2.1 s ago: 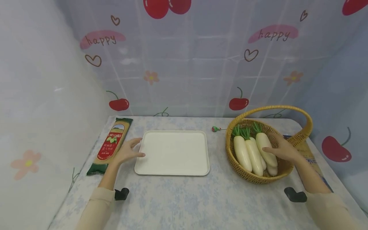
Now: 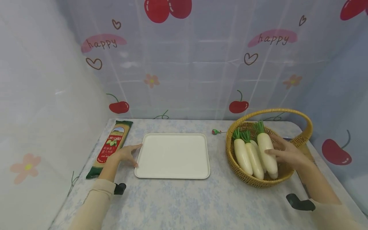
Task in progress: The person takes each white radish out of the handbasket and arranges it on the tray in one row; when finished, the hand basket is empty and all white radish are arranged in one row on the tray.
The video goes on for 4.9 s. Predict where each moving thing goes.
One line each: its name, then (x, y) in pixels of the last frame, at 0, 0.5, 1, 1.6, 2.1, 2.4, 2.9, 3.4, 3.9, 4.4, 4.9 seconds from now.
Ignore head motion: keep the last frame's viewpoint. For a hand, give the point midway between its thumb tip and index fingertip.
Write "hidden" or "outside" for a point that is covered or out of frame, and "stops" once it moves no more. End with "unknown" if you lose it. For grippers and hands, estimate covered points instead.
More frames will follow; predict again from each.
white radish with green leaves: (267, 153) (263, 161) (258, 176) (244, 182) (225, 179) (214, 174) (195, 170) (181, 164) (163, 157) (154, 154) (152, 156)
right hand: (269, 142) (266, 151) (261, 165) (246, 171) (227, 168) (215, 164) (197, 160) (182, 155) (165, 148) (156, 146) (154, 148)

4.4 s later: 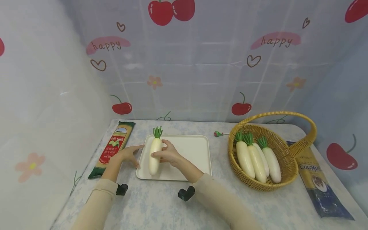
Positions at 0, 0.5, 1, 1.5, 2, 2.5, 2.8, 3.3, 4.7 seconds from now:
right hand: (158, 147) (155, 149) (155, 151) (156, 152) (157, 154) (173, 158) (185, 163) (217, 169) (254, 144)

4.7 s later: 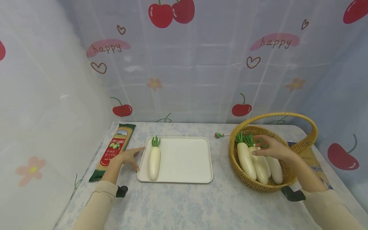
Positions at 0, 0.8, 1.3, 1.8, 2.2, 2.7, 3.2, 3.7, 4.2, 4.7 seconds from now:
right hand: (255, 145) (253, 147) (255, 152) (256, 155) (257, 155) (258, 156) (259, 158) (259, 158) (260, 161) (262, 153)

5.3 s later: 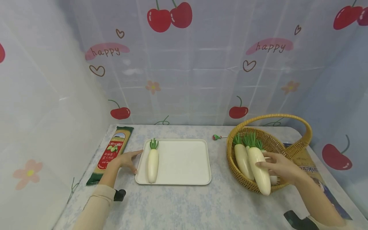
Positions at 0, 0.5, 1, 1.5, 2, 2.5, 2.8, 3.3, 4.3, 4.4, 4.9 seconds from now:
white radish with green leaves: (259, 168) (255, 176) (245, 180) (236, 182) (216, 177) (200, 174) (194, 172) (183, 171) (169, 167) (169, 166) (165, 165)
right hand: (260, 159) (256, 166) (245, 168) (235, 170) (216, 166) (201, 166) (194, 164) (183, 164) (170, 161) (169, 160) (168, 158)

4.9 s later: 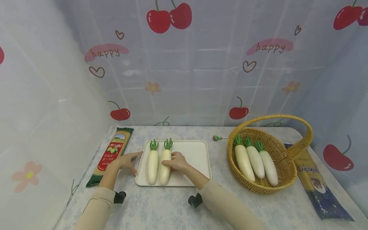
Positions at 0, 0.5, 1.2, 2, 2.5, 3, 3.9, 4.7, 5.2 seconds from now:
right hand: (168, 159) (165, 160) (165, 160) (167, 162) (174, 164) (182, 166) (214, 170) (243, 158) (248, 151)

